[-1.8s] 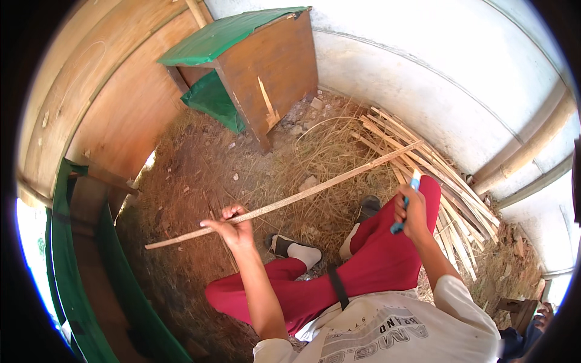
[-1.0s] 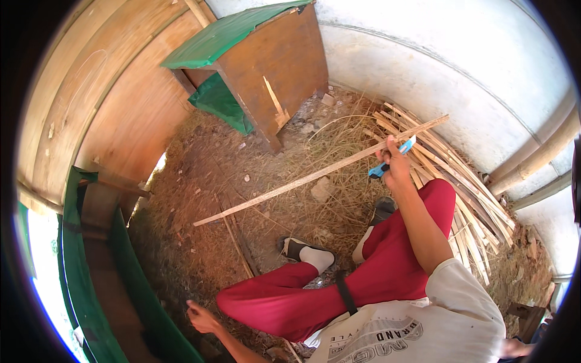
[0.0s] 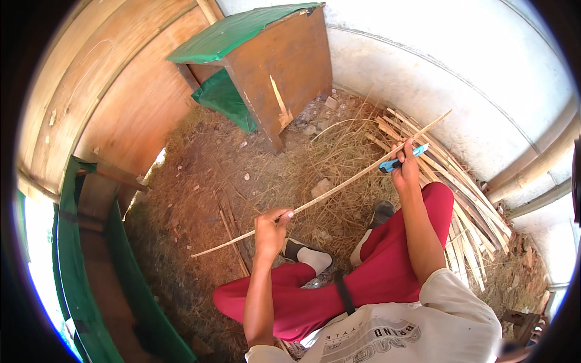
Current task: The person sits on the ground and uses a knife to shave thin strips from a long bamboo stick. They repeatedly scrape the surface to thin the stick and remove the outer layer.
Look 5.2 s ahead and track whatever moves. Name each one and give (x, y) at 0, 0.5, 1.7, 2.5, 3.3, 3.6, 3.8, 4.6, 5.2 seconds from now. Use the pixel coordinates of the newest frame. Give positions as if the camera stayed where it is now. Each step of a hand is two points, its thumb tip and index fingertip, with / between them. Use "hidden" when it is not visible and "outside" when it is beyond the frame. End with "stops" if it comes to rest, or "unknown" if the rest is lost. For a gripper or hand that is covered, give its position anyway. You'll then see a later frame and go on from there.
long flat bamboo stick: (329, 193) (331, 189) (327, 205) (310, 239) (316, 255) (318, 266) (316, 279) (311, 258) (310, 278)
blue utility knife: (404, 159) (407, 160) (364, 176) (343, 191) (347, 195) (354, 183) (370, 163) (338, 209) (366, 174)
left hand: (291, 216)/(288, 210) (181, 247)/(183, 246) (326, 218)/(324, 212) (306, 266)/(312, 269) (313, 280)/(314, 287) (312, 297)/(314, 304) (306, 308)/(309, 316) (307, 280)/(307, 281) (302, 315)/(299, 318)
right hand: (411, 139)/(402, 141) (420, 142)/(408, 132) (371, 151)/(357, 150) (338, 195)/(338, 189) (339, 198)/(342, 193) (345, 184)/(351, 182) (359, 166)/(366, 170) (332, 212)/(333, 208) (361, 174)/(368, 179)

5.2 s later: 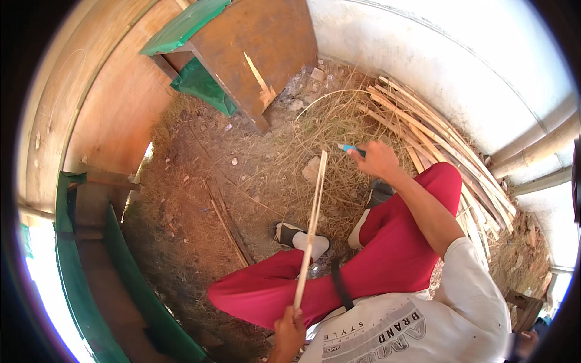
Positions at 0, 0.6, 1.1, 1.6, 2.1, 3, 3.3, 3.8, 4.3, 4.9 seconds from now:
long flat bamboo stick: (304, 270) (305, 249) (313, 232) (300, 237) (296, 244) (291, 270) (295, 260) (297, 257) (301, 276) (294, 255)
blue utility knife: (358, 152) (345, 173) (349, 166) (328, 174) (323, 193) (333, 167) (322, 205) (320, 205) (333, 172) (320, 201)
left hand: (298, 310)/(296, 313) (305, 277)/(295, 270) (327, 238)/(305, 219) (302, 210)/(311, 211) (301, 218)/(305, 224) (295, 250)/(301, 259) (298, 237)/(303, 244) (303, 236)/(305, 238) (306, 261)/(309, 265) (292, 240)/(301, 245)
right hand: (351, 152)/(360, 157) (327, 170)/(327, 174) (334, 164)/(335, 166) (326, 176)/(326, 167) (317, 199)/(323, 189) (326, 169)/(336, 172) (315, 209)/(323, 205) (314, 209)/(322, 203) (332, 169)/(343, 170) (314, 203)/(321, 202)

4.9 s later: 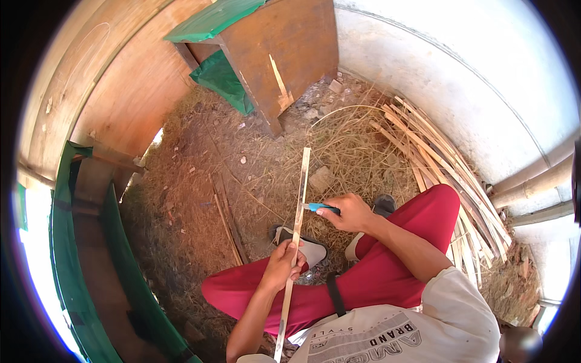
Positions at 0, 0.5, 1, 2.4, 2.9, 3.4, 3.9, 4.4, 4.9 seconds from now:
long flat bamboo stick: (294, 258) (299, 251) (299, 257) (301, 252) (314, 271) (298, 260) (299, 252) (299, 251) (302, 257)
blue utility knife: (327, 209) (329, 208) (328, 207) (332, 207) (363, 161) (343, 187) (327, 210) (326, 211) (332, 198)
left hand: (294, 243)/(302, 249) (301, 231)/(309, 238) (301, 235)/(309, 242) (305, 231)/(312, 239) (309, 265)/(316, 273) (303, 242)/(306, 244) (306, 233)/(308, 234) (303, 231)/(306, 233) (308, 241)/(309, 243)
right hand: (321, 210)/(327, 210) (322, 212)/(326, 206) (322, 211)/(328, 204) (326, 211)/(331, 203) (355, 165)/(362, 171) (341, 193)/(353, 195) (321, 214)/(325, 209) (321, 216)/(327, 212) (326, 201)/(332, 197)

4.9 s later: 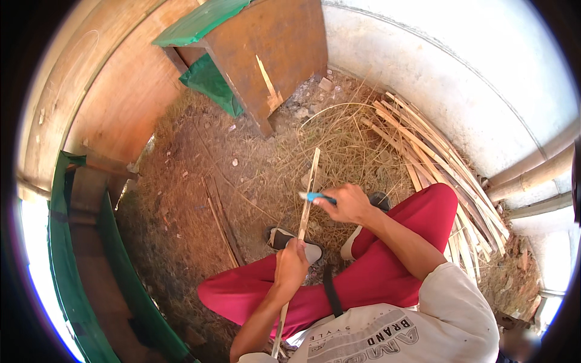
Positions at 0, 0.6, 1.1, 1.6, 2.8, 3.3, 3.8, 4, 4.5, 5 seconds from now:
long flat bamboo stick: (296, 259) (296, 265) (293, 267) (290, 283) (264, 205) (262, 185) (262, 193) (272, 187) (267, 162) (196, 144)
blue utility knife: (323, 199) (325, 194) (325, 195) (350, 166) (351, 174) (384, 153) (379, 147) (385, 142) (386, 139) (348, 171)
left hand: (301, 243)/(303, 245) (301, 251)/(302, 252) (298, 255)/(299, 257) (294, 276)/(296, 283) (300, 175)/(299, 169) (189, 225)/(171, 208) (192, 218)/(194, 220) (203, 211)/(206, 214) (199, 215)/(196, 214) (305, 164)/(296, 151)
right hand: (318, 201)/(324, 197) (319, 198)/(327, 193) (318, 199)/(325, 194) (342, 167)/(351, 172) (352, 175)/(350, 164) (370, 160)/(377, 148) (368, 154)/(372, 147) (373, 145)/(377, 138) (372, 148)/(374, 145) (331, 172)/(331, 169)

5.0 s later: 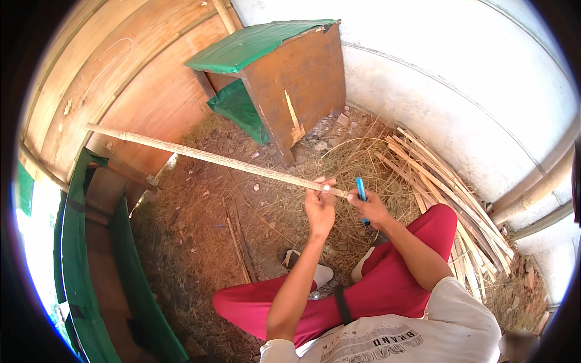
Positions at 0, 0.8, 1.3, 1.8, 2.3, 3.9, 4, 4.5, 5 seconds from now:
long flat bamboo stick: (231, 163) (333, 200) (344, 207) (339, 213) (328, 215) (331, 252) (334, 259) (335, 289) (295, 284)
blue utility knife: (362, 197) (370, 197) (363, 196) (362, 195) (347, 203) (355, 198) (362, 193) (382, 176) (363, 173)
left hand: (327, 189)/(319, 177) (310, 263)/(316, 261) (314, 281)/(302, 270) (310, 283)/(302, 277) (307, 280)/(315, 283) (294, 344)/(297, 348) (294, 348)/(295, 350) (285, 361)/(286, 362) outside
right hand: (348, 197)/(347, 195) (361, 188)/(348, 190) (346, 194)/(343, 191) (347, 192)/(344, 189) (344, 208)/(343, 200) (352, 199)/(358, 198) (355, 196)/(361, 196) (373, 178)/(381, 184) (361, 169)/(365, 168)

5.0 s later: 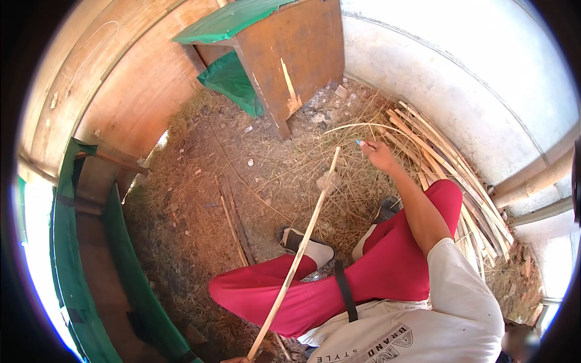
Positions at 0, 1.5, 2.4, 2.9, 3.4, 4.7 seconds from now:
long flat bamboo stick: (295, 265) (322, 209) (344, 229) (333, 235) (321, 231) (326, 204)
blue utility knife: (366, 145) (336, 248) (373, 168) (362, 151) (375, 140) (340, 240)
left hand: (260, 355)/(259, 354) (308, 269)/(319, 277) (294, 333)/(300, 336) (289, 345)/(294, 346) (282, 344)/(288, 346) (321, 257)/(328, 256)
right hand: (365, 141)/(368, 141) (330, 254)/(339, 244) (368, 170)/(375, 170) (356, 153)/(364, 154) (369, 140)/(383, 152) (335, 243)/(342, 235)

